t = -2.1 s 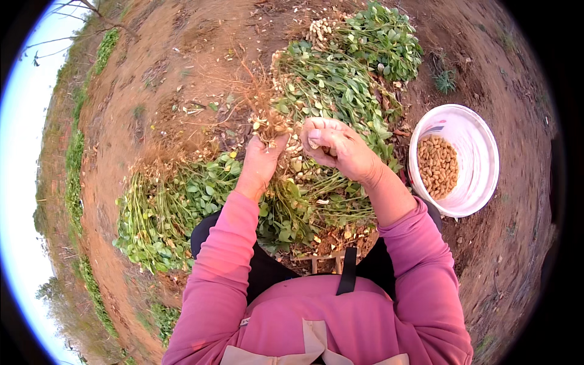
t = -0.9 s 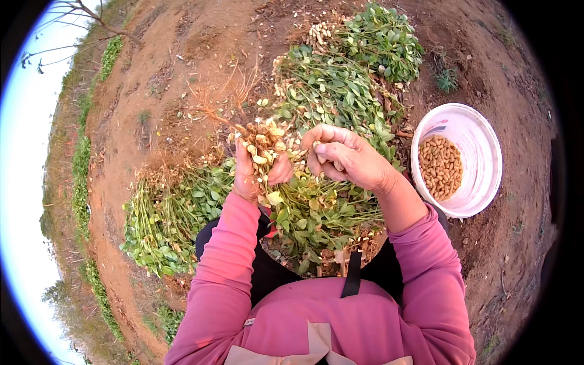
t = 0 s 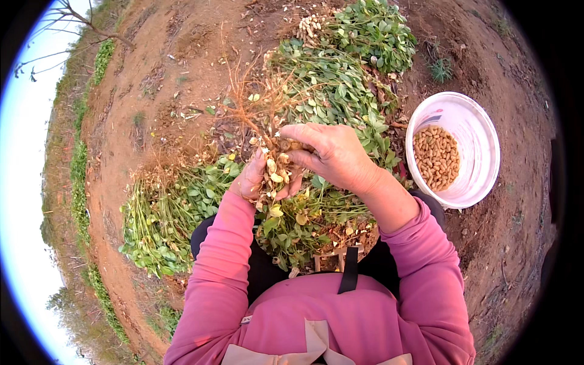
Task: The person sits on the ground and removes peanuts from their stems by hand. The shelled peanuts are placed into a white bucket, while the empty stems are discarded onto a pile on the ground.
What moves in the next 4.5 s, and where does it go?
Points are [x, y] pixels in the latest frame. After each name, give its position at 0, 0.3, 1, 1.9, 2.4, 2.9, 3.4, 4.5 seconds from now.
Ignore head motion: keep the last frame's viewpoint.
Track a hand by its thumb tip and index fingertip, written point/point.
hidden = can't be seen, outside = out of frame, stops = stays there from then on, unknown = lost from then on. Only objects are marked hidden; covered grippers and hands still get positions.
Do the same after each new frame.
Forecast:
left hand: [253, 150]/[299, 161] [262, 136]/[286, 134] [270, 143]/[304, 152] [238, 133]/[287, 143] [243, 128]/[284, 127] [247, 137]/[287, 143] [243, 129]/[279, 134] [260, 137]/[285, 136]
right hand: [295, 153]/[287, 135] [295, 142]/[292, 129] [311, 139]/[306, 142] [450, 132]/[456, 122] [299, 147]/[304, 143] [297, 128]/[296, 155] [289, 134]/[291, 139] [283, 143]/[282, 131]

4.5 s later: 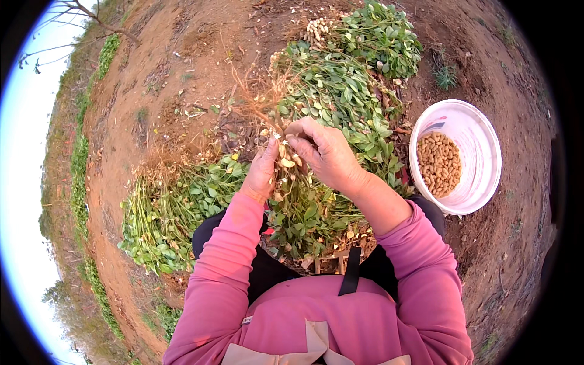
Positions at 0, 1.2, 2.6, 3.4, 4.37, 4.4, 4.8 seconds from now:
peanut plant with long roots and few pods: [294, 182] [286, 184] [266, 170] [119, 200] hidden hidden hidden
left hand: [267, 137]/[292, 137] [245, 137]/[288, 131] [206, 127]/[239, 116] [118, 189]/[100, 182] [274, 178]/[271, 162] [274, 179]/[271, 164] [268, 171]/[264, 156]
right hand: [292, 144]/[290, 132] [304, 139]/[309, 135] [289, 204]/[299, 181] [299, 163]/[301, 152] [399, 135]/[404, 124] [376, 140]/[379, 129] [332, 203]/[330, 192]

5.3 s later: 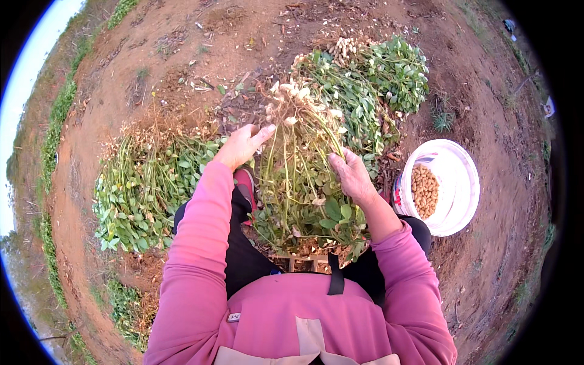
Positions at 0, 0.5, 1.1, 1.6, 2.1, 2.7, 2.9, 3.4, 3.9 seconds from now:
leafy peanut plant with many large pods: [301, 160] [308, 152] [314, 151] [301, 150] [304, 152] [314, 161] [313, 161] [318, 166] [306, 165]
left hand: [274, 129]/[261, 133] [296, 119]/[283, 116] [292, 116]/[289, 115] [275, 111]/[270, 105] [276, 109]/[280, 102] [294, 123]/[293, 115] [299, 127]/[298, 116] [297, 128]/[300, 119] [283, 115]/[294, 109]
right hand: [330, 156]/[324, 154] [304, 166]/[307, 159] [306, 168]/[309, 160] [292, 180]/[294, 163] [314, 152]/[321, 125] [316, 144]/[309, 128] [312, 149]/[306, 131] [317, 149]/[319, 142] [340, 159]/[338, 154]

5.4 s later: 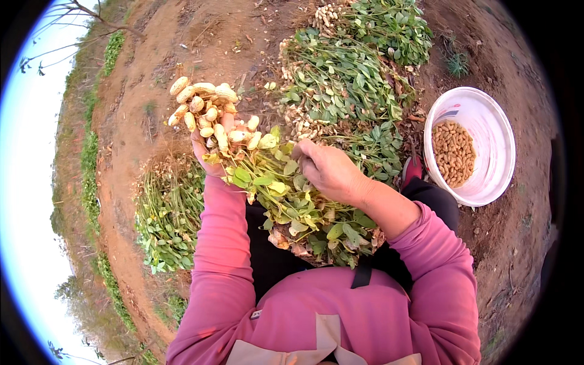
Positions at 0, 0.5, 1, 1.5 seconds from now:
leafy peanut plant with many large pods: [258, 169] [281, 173] [279, 168] [288, 173]
left hand: [189, 128]/[214, 102] [225, 125]/[260, 104] [223, 122]/[254, 107] [239, 116]/[263, 102]
right hand: [306, 165]/[300, 157] [287, 129]/[288, 137] [320, 101]/[326, 119] [296, 155]/[312, 148]

